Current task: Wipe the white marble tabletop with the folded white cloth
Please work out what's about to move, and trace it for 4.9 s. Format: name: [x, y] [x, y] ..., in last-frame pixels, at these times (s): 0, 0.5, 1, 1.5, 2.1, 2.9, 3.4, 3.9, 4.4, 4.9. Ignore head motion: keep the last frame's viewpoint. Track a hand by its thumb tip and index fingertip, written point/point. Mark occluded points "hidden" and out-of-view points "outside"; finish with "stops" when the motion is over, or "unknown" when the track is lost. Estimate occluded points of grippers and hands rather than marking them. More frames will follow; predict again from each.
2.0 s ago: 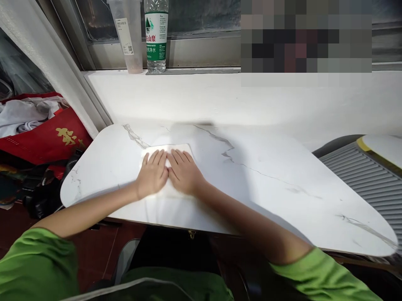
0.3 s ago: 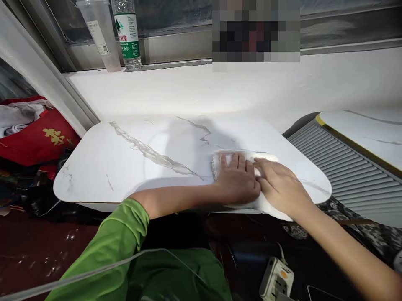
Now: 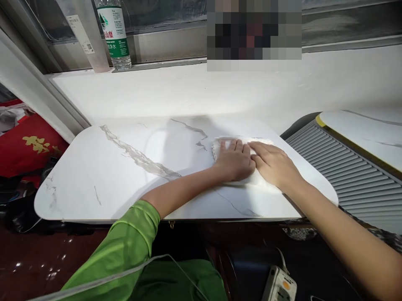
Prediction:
folded white cloth: [247, 164] [225, 131] [216, 161] [208, 171] [192, 130] [180, 189] [172, 133] [168, 148] [159, 194] [155, 131]
left hand: [250, 158]/[245, 145] [229, 126]/[227, 119] [219, 158]/[220, 146] [210, 170]/[209, 154] [193, 125]/[193, 118] [181, 189]/[182, 170] [170, 129]/[172, 122] [167, 145]/[170, 135] [154, 185]/[157, 169] [149, 125]/[154, 121]
right hand: [253, 154]/[246, 145] [232, 125]/[226, 121] [223, 156]/[220, 146] [213, 165]/[207, 154] [196, 124]/[193, 120] [184, 184]/[181, 167] [174, 127]/[172, 124] [171, 142]/[170, 135] [158, 182]/[153, 168] [156, 125]/[157, 127]

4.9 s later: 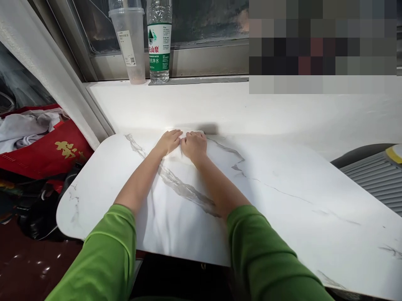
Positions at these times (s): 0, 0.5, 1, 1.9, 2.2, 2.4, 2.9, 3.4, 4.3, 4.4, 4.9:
folded white cloth: [182, 145] [178, 160] [144, 205] [154, 153] [135, 178] [109, 204] [114, 169] [139, 150] [178, 180] [177, 168] [185, 154]
left hand: [178, 138]/[182, 133] [174, 154]/[179, 146] [139, 198]/[146, 181] [150, 148]/[155, 141] [129, 175]/[137, 163] [106, 195]/[117, 180] [110, 165]/[118, 155] [135, 145]/[141, 139] [174, 176]/[178, 163] [174, 164]/[177, 153] [181, 150]/[185, 142]
right hand: [186, 138]/[185, 140] [180, 154]/[179, 148] [142, 199]/[144, 180] [154, 149]/[154, 143] [130, 178]/[137, 165] [104, 199]/[114, 181] [112, 165]/[116, 158] [140, 145]/[139, 141] [182, 174]/[175, 162] [182, 162]/[174, 154] [189, 150]/[183, 143]

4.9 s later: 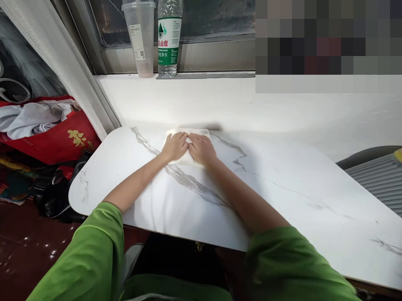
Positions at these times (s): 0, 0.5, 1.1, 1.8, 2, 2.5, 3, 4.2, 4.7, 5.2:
folded white cloth: [188, 147] [233, 207] [225, 145] [275, 209] [314, 222] [272, 148] [262, 155] [229, 142] [224, 180] [207, 174]
left hand: [185, 142]/[189, 136] [236, 204]/[233, 182] [226, 141]/[227, 133] [285, 208]/[273, 182] [324, 222]/[308, 191] [282, 146]/[278, 135] [269, 151]/[266, 140] [233, 136]/[234, 129] [226, 177]/[227, 162] [206, 168]/[208, 156]
right hand: [192, 143]/[187, 137] [241, 203]/[228, 187] [231, 141]/[224, 137] [288, 205]/[271, 187] [326, 217]/[305, 196] [284, 146]/[273, 138] [270, 151]/[261, 142] [238, 136]/[231, 131] [231, 176]/[227, 162] [212, 166]/[206, 156]

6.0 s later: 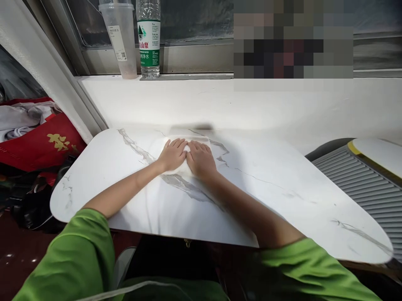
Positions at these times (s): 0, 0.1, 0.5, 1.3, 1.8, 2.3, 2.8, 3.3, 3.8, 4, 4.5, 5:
folded white cloth: [186, 156] [184, 165] [164, 189] [161, 150] [95, 194] [123, 145] [137, 164] [146, 168] [155, 142] [158, 150] [189, 191] [194, 142]
left hand: [184, 151]/[187, 144] [183, 160]/[186, 151] [162, 183]/[166, 170] [159, 145]/[162, 138] [93, 188]/[103, 173] [120, 141]/[124, 134] [134, 160]/[137, 151] [143, 163]/[146, 154] [153, 137]/[156, 132] [157, 147]/[159, 140] [190, 185]/[193, 168] [193, 138]/[194, 130]
right hand: [189, 152]/[186, 144] [188, 161]/[185, 151] [167, 184]/[163, 170] [162, 147]/[162, 140] [92, 191]/[98, 175] [122, 143]/[124, 135] [137, 162]/[137, 152] [146, 165]/[143, 155] [158, 139]/[154, 134] [162, 148]/[157, 143] [196, 183]/[189, 175] [198, 136]/[191, 131]

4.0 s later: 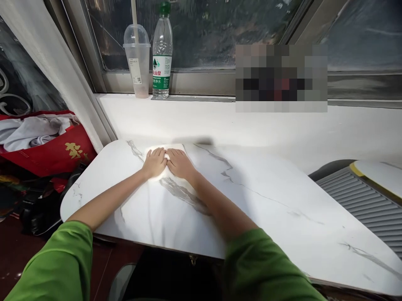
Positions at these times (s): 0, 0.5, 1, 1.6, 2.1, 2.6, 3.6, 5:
folded white cloth: [165, 161] [196, 203] [200, 156] [250, 210] [291, 195] [250, 160] [224, 169] [201, 177]
left hand: [165, 158]/[166, 152] [197, 197]/[200, 181] [199, 151]/[200, 144] [260, 210]/[249, 186] [295, 191]/[289, 175] [256, 157]/[252, 149] [224, 164]/[225, 157] [201, 167]/[203, 160]
right hand: [169, 160]/[165, 155] [202, 195]/[195, 187] [204, 150]/[197, 145] [261, 206]/[245, 186] [299, 188]/[284, 176] [259, 157]/[250, 152] [230, 164]/[222, 158] [205, 170]/[199, 161]

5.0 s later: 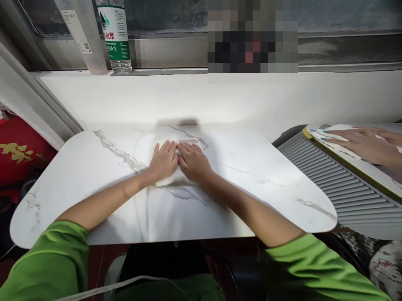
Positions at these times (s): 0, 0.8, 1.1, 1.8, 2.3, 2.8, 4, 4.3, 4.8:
folded white cloth: [177, 162] [171, 159] [156, 211] [148, 141] [138, 177] [90, 188] [123, 203] [132, 163] [139, 147]
left hand: [175, 153]/[178, 145] [169, 154]/[172, 145] [155, 200]/[159, 181] [145, 133]/[148, 127] [131, 171]/[137, 158] [85, 178]/[92, 164] [122, 194]/[124, 174] [128, 156]/[131, 146] [136, 142]/[138, 135]
right hand: [180, 155]/[175, 146] [173, 156]/[171, 146] [159, 206]/[157, 184] [147, 138]/[147, 130] [135, 176]/[136, 160] [86, 188]/[89, 170] [124, 198]/[118, 183] [133, 158]/[128, 150] [141, 144]/[138, 136]

